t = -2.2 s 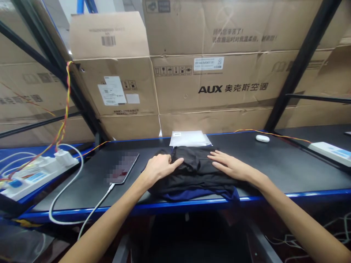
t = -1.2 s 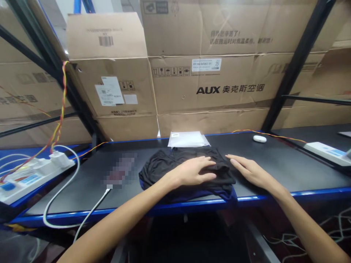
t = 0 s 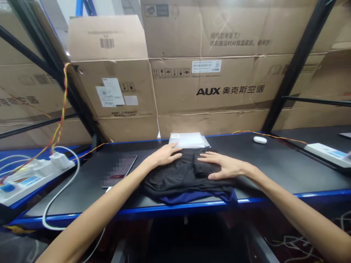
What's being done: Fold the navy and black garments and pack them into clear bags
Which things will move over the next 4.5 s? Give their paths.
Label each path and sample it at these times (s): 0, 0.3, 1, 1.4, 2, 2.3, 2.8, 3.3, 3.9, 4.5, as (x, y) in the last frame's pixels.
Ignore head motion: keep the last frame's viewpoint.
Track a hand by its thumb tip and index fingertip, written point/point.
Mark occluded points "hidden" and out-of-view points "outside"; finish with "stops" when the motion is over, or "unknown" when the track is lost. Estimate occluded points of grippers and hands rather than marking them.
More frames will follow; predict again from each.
black garment: (207, 166) (207, 166) (205, 164) (204, 160) (191, 165) (188, 161) (188, 155) (187, 150) (187, 149) (183, 148)
clear plastic bag: (188, 140) (188, 141) (180, 148) (180, 150) (187, 148) (186, 147) (186, 147) (187, 148) (187, 148) (183, 150)
left hand: (181, 155)/(182, 149) (180, 152)/(182, 146) (181, 158)/(181, 157) (179, 157)/(178, 158) (178, 158)/(184, 153) (178, 158)/(180, 157) (176, 160)/(180, 158) (176, 162)/(179, 160) (174, 161)/(178, 160) (163, 155)/(169, 154)
right hand: (210, 179)/(198, 160) (212, 175)/(198, 160) (211, 170)/(199, 160) (209, 166)/(198, 157) (197, 175)/(184, 163) (192, 167)/(183, 158) unknown

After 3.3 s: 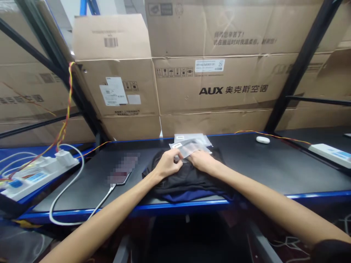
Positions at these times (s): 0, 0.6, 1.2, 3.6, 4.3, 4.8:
black garment: (189, 149) (189, 148) (185, 147) (189, 150) (161, 143) (160, 141)
clear plastic bag: (190, 147) (190, 147) (186, 149) (190, 151) (160, 143) (159, 142)
left hand: (179, 161)/(182, 159) (177, 160)/(180, 159) (165, 154)/(172, 153) (178, 158)/(188, 150) (159, 148)/(162, 144) (177, 165)/(181, 155)
right hand: (190, 158)/(186, 159) (191, 156)/(189, 158) (206, 158)/(199, 156) unknown

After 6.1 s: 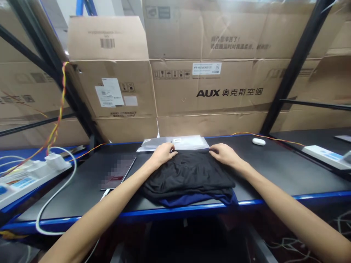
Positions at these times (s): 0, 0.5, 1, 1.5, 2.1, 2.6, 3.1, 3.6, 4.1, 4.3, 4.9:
black garment: (188, 172) (189, 171) (188, 175) (189, 177) (188, 170) (184, 170) (179, 169) (184, 168) (205, 171) (197, 167) (196, 164)
left hand: (176, 152)/(175, 151) (171, 153)/(175, 153) (170, 164)/(175, 165) (166, 190)/(168, 182) (163, 163)/(163, 166) (157, 164)/(153, 161) (154, 169)/(145, 170) (166, 155)/(166, 153) (204, 182)/(205, 177) (190, 165)/(188, 160) (181, 163)/(175, 163)
right hand: (211, 152)/(209, 151) (214, 154)/(210, 153) (214, 164)/(207, 163) (219, 183)/(214, 178) (216, 163)/(214, 166) (213, 163)/(214, 162) (183, 184)/(176, 170) (193, 178)/(187, 167) (212, 172)/(206, 164) (212, 172)/(205, 164) (217, 172)/(210, 162)

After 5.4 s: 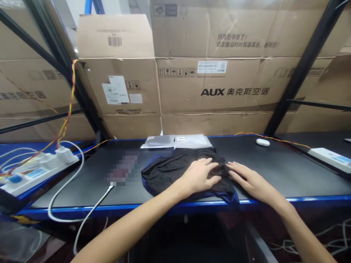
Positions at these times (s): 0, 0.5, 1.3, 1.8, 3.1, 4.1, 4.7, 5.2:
black garment: (218, 167) (211, 165) (208, 168) (208, 167) (209, 168) (195, 156) (189, 162) (188, 155)
clear plastic bag: (192, 141) (192, 141) (192, 141) (193, 142) (186, 150) (181, 147) (186, 147) (188, 147)
left hand: (221, 177)/(220, 163) (191, 174)/(192, 159) (181, 158)/(181, 151) (184, 154)/(187, 148) (177, 157)/(178, 157) (178, 161)/(183, 154) (176, 157)/(179, 154) (178, 159)/(180, 158)
right hand: (230, 174)/(224, 166) (226, 160)/(218, 153) (206, 174)/(197, 162) (207, 177)/(197, 161) (213, 173)/(201, 166) (196, 164)/(189, 157) (191, 170)/(181, 158) (185, 158)/(187, 157)

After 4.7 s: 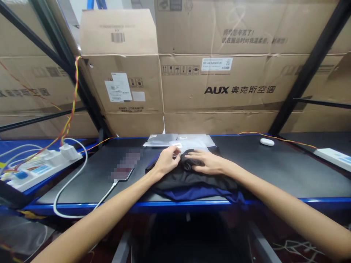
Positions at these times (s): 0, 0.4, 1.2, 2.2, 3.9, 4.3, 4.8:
black garment: (192, 161) (191, 154) (192, 146) hidden (195, 147) (195, 148) (192, 147)
left hand: (179, 155)/(182, 153) (181, 157)/(183, 157) (179, 158)/(182, 157) (178, 158)/(182, 158) (185, 154)/(186, 153) (190, 157)/(189, 155) (199, 164)/(198, 161)
right hand: (194, 168)/(184, 157) (188, 157)/(189, 155) (186, 155)/(184, 154) unknown

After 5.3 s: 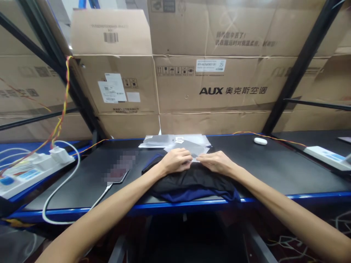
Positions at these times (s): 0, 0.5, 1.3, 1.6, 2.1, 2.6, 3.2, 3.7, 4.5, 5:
black garment: (189, 148) (189, 152) (189, 149) (163, 136) (162, 137) stops
clear plastic bag: (188, 149) (189, 153) (189, 150) (161, 136) (159, 137) stops
black garment: (188, 180) (188, 180) (188, 180) (188, 180) (188, 180) (188, 180) (188, 180) (188, 169) (187, 170) (186, 174)
left hand: (190, 162)/(191, 163) (167, 157)/(166, 160) (180, 152)/(187, 145) (157, 140)/(162, 133) (167, 146)/(168, 137) (183, 167)/(184, 153) (178, 154)/(180, 149) (175, 152)/(180, 150) (175, 151)/(178, 151) (176, 161)/(177, 162)

